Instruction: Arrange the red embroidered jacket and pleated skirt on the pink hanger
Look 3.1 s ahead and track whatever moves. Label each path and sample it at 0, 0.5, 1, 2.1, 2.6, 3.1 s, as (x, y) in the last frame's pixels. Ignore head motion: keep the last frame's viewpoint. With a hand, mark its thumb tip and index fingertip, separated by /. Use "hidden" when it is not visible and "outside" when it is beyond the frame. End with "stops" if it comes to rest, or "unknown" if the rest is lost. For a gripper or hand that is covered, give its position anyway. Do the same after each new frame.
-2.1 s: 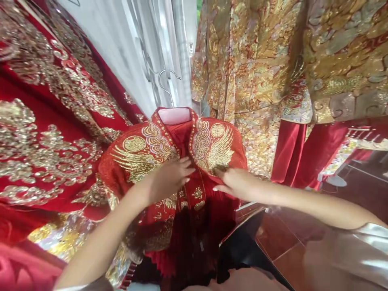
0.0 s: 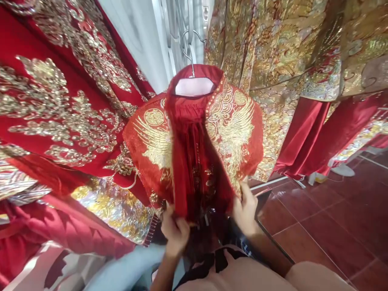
red embroidered jacket: (197, 145) (188, 143) (189, 137) (199, 137) stops
left hand: (176, 214)/(175, 207) (191, 195)/(190, 189) (161, 210)/(164, 210) (209, 215)/(207, 218) (211, 209)/(207, 213) (212, 210)/(206, 208)
right hand: (241, 195)/(237, 184) (219, 191)/(219, 182) (244, 186)/(245, 189) (215, 212)/(220, 213) (214, 210)/(215, 207) (212, 210)/(215, 211)

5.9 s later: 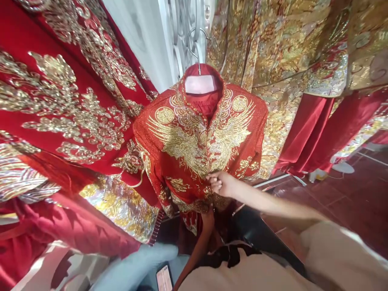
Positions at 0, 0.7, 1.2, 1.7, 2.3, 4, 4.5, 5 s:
red embroidered jacket: (201, 145) (204, 144) (207, 145) (207, 147) (209, 148) (256, 175) (260, 195) (264, 216)
red pleated skirt: (197, 226) (197, 226) (197, 226) (197, 226) (197, 226) hidden (201, 168) (206, 165)
left hand: (214, 204)/(214, 205) (203, 201)/(202, 199) (180, 172)/(181, 166) unknown

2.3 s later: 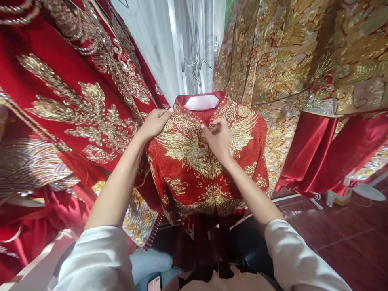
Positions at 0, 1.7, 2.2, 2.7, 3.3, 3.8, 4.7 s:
red embroidered jacket: (206, 158) (253, 188) (256, 210) (259, 233) stops
red pleated skirt: (206, 238) hidden (199, 175) (206, 173) stops
right hand: (205, 129)/(212, 128) (275, 172)/(274, 177) unknown

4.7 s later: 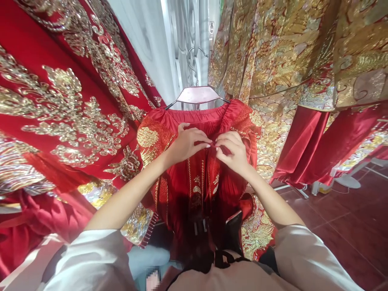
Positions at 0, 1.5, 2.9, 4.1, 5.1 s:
red pleated skirt: (200, 170) (199, 169) (194, 169) (199, 170) (200, 198)
left hand: (209, 144)/(211, 146) (185, 160)/(196, 156) (200, 156)/(198, 159) (148, 130)/(154, 128) (165, 164)/(157, 169)
right hand: (218, 148)/(215, 150) (197, 158)/(196, 165) (201, 159)/(201, 163) (238, 129)/(237, 127) (247, 146)/(244, 148)

